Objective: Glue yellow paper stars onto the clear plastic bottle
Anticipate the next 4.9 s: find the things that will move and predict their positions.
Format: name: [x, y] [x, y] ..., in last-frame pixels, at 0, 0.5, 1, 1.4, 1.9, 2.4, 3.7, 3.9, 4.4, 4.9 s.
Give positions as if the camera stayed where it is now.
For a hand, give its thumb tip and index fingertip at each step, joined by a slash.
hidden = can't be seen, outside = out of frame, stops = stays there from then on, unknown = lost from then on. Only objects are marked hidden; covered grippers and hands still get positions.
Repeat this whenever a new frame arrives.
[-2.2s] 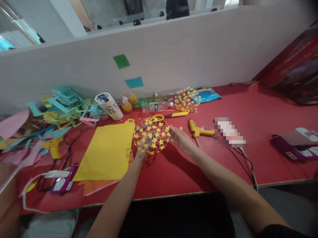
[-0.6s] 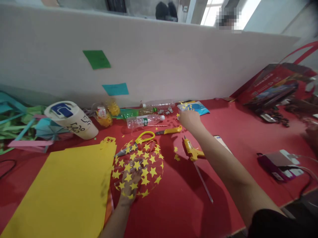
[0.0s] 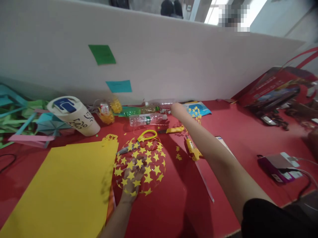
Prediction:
clear cut bottle top with yellow stars: hidden [141, 163] [129, 158] [128, 147] [133, 150] [140, 157] [145, 156] [146, 158] [148, 158] [145, 156]
white bottle cap: hidden hidden [167, 122] [160, 177] [162, 167] [159, 168] [156, 170] stops
right hand: [169, 111]/[170, 108] [166, 115]/[168, 111] [166, 123]/[167, 124] [160, 179]/[158, 177] [160, 171]/[159, 168] [158, 173]/[162, 167] [160, 171]/[160, 172] [161, 171]/[160, 173] [163, 172]/[161, 174] [162, 173]/[163, 173]

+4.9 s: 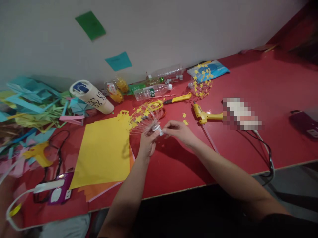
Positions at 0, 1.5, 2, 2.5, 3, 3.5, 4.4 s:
clear cut bottle top with yellow stars: [148, 120] [137, 123] [125, 118] [142, 123] [145, 121] [145, 121] [147, 118]
white bottle cap: [158, 130] [155, 128] [145, 125] [157, 130] [159, 129] stops
left hand: [160, 130]/[156, 123] [147, 125]/[149, 121] [145, 124]/[141, 121] [160, 129]/[159, 125] [157, 125]/[160, 125] [160, 128]/[161, 124] [162, 130]/[156, 125]
right hand: [162, 130]/[164, 132] [166, 127]/[165, 128] [173, 121]/[175, 119] [160, 133]/[158, 131] [162, 133]/[160, 132] stops

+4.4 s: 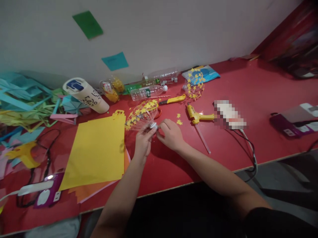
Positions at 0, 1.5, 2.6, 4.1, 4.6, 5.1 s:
clear cut bottle top with yellow stars: [143, 117] [134, 113] [133, 112] [133, 112] [133, 112] [130, 114]
white bottle cap: [154, 126] [144, 124] stops
yellow hot glue gun with long glue stick: [193, 115] [172, 131] [174, 130] [173, 130] stops
left hand: [157, 128]/[151, 124] [145, 124]/[144, 121] [146, 126]/[144, 122] [146, 127]/[143, 124] [147, 127]/[143, 124] [147, 127]/[141, 122]
right hand: [156, 129]/[156, 130] [164, 136]/[167, 139] [167, 136]/[167, 139] [166, 135]/[168, 138] [166, 134]/[168, 138] [163, 135]/[169, 139]

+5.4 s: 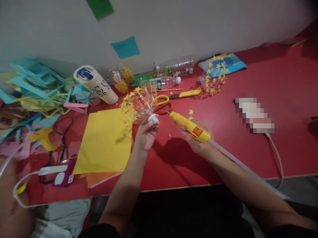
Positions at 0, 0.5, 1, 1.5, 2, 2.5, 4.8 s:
clear cut bottle top with yellow stars: [140, 106] [164, 119] [165, 127] [160, 124] [141, 104] [141, 107] [181, 86]
white bottle cap: [154, 120] [178, 137] [180, 138] [176, 137] [152, 119] [152, 119] hidden
yellow hot glue gun with long glue stick: [191, 127] [190, 108] [186, 107] [190, 107] [186, 132] [187, 130] [199, 114]
left hand: [156, 121]/[153, 117] [177, 143]/[177, 131] [181, 146]/[179, 134] [173, 143]/[173, 132] [152, 122]/[152, 116] [156, 123]/[149, 116] unknown
right hand: [179, 130]/[183, 135] [191, 116]/[188, 112] [188, 117]/[185, 113] [191, 115]/[189, 112] [176, 139]/[177, 139] [176, 134]/[182, 137] [199, 73]/[197, 77]

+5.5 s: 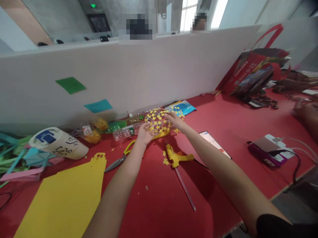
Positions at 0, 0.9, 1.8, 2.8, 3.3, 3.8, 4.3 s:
yellow-handled scissors: [124, 157] [124, 157] [124, 157] [122, 167] [127, 161] [136, 161] [136, 161]
yellow paper scrap with star cutouts: [99, 157] [99, 157] [99, 157] [99, 157] [105, 159] [113, 161] [113, 159]
large yellow paper sheet: [62, 202] [62, 202] outside outside [59, 228] stops
left hand: [152, 124]/[153, 123] [142, 137]/[139, 137] [104, 192]/[88, 185] [86, 186]/[88, 182] [106, 150]/[103, 148] [112, 154]/[111, 152] [113, 156]/[111, 155]
right hand: [164, 114]/[165, 114] [165, 125]/[166, 124] [144, 194]/[146, 193] [135, 161]/[135, 153] [139, 163]/[140, 155] [109, 166]/[108, 152] [112, 152]/[109, 155]

